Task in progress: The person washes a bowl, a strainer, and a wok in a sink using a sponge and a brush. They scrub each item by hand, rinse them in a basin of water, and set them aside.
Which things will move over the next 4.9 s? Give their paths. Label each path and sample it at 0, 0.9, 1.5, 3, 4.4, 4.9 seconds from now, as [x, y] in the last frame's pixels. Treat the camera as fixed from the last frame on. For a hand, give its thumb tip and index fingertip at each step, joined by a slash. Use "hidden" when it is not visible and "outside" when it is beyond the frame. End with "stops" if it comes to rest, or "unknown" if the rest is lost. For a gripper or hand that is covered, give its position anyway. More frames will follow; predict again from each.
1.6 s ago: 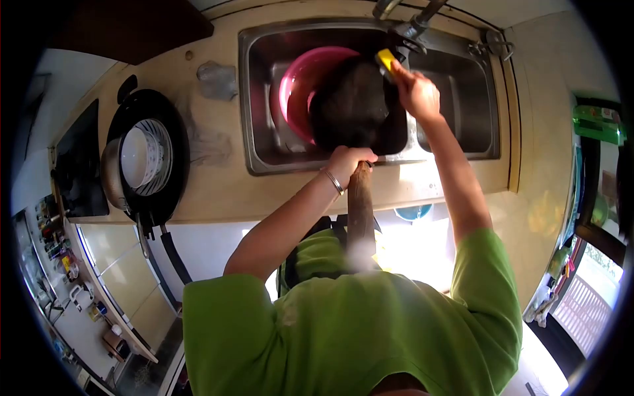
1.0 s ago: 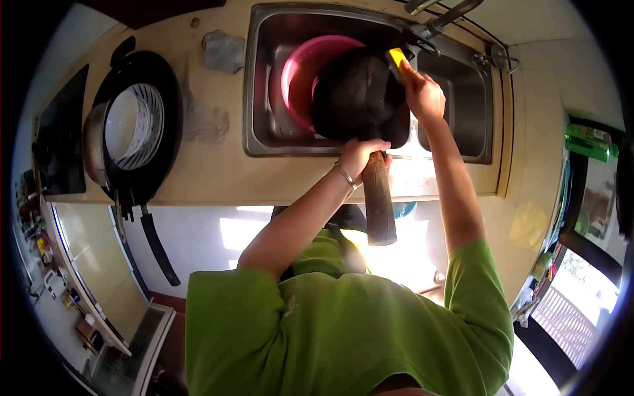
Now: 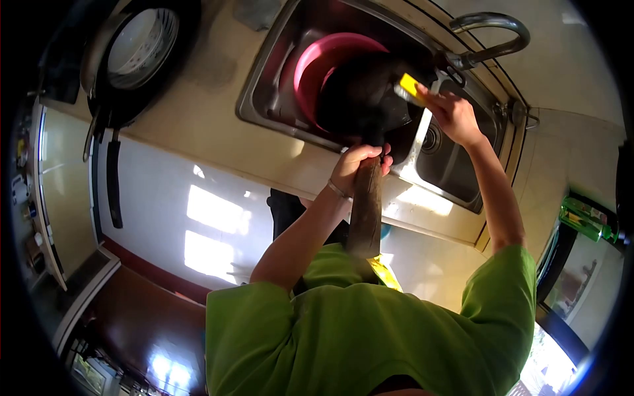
black wok with wooden handle: [365, 97] [386, 94] [392, 97] [355, 58] [345, 61] [344, 63]
yellow scrub brush: [413, 89] [429, 110] [434, 95] [403, 35] [392, 23] [352, 23]
left hand: [377, 147]/[386, 150] [385, 147]/[389, 157] [384, 141]/[384, 152] [341, 124]/[332, 129] [293, 106]/[299, 109] [298, 85]/[308, 97]
right hand: [430, 108]/[420, 90] [425, 131]/[431, 116] [435, 112]/[437, 102] [415, 44]/[406, 35] [390, 37]/[394, 31] [348, 45]/[357, 29]

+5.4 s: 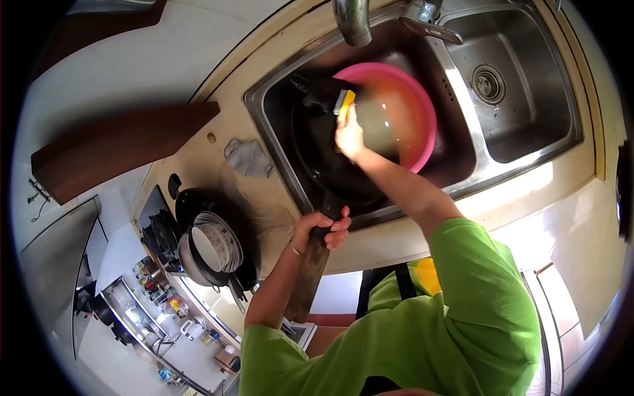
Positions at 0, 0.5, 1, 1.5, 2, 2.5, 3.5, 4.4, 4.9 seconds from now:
black wok with wooden handle: [337, 148] [339, 139] [344, 144] [345, 135] [322, 141] [302, 151] [374, 169] [377, 145] [241, 222]
yellow scrub brush: [346, 105] [341, 182] [343, 109] [357, 182] [381, 132] [374, 128] hidden hidden hidden
left hand: [327, 221]/[343, 214] [329, 222]/[345, 214] [333, 220]/[346, 213] [338, 216]/[352, 210] [327, 236]/[343, 231] [333, 277]/[331, 267] [327, 300]/[315, 277] [325, 270]/[314, 253] [220, 323]/[207, 316]
right hand: [338, 117]/[348, 104] [354, 185]/[342, 175] [351, 127]/[348, 104] [375, 187]/[353, 175] [394, 134]/[382, 129] [372, 114]/[371, 119] [401, 98]/[393, 104] [413, 85]/[408, 96] [230, 194]/[233, 188]

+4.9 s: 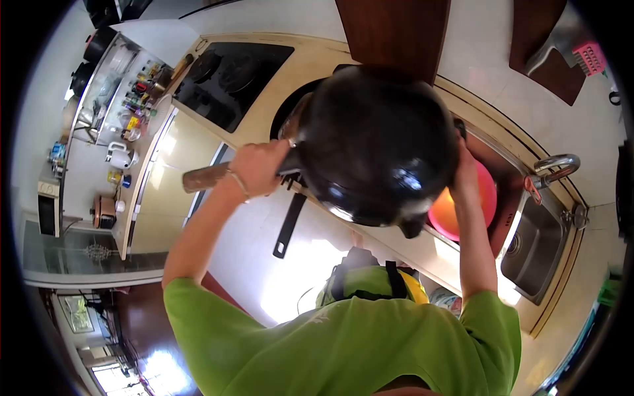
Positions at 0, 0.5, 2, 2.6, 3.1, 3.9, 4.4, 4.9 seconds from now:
black wok with wooden handle: [374, 147] [331, 131] [332, 136] [317, 134] [334, 129] stops
yellow scrub brush: hidden [456, 198] [456, 198] [456, 198] [466, 193] [437, 181] [469, 169] [442, 196]
left hand: [273, 173]/[282, 154] [244, 132]/[252, 121] [265, 136]/[273, 120] [262, 140]/[270, 113] [353, 155]/[352, 127] [421, 176]/[426, 178] [422, 175]/[427, 181] [430, 173]/[431, 182]
right hand: [460, 140]/[445, 137] [389, 109]/[380, 118] [382, 118]/[383, 135] [466, 194]/[471, 187] [468, 211]/[467, 198] [436, 201]/[438, 183] [454, 182]/[466, 174] [440, 206]/[435, 204]

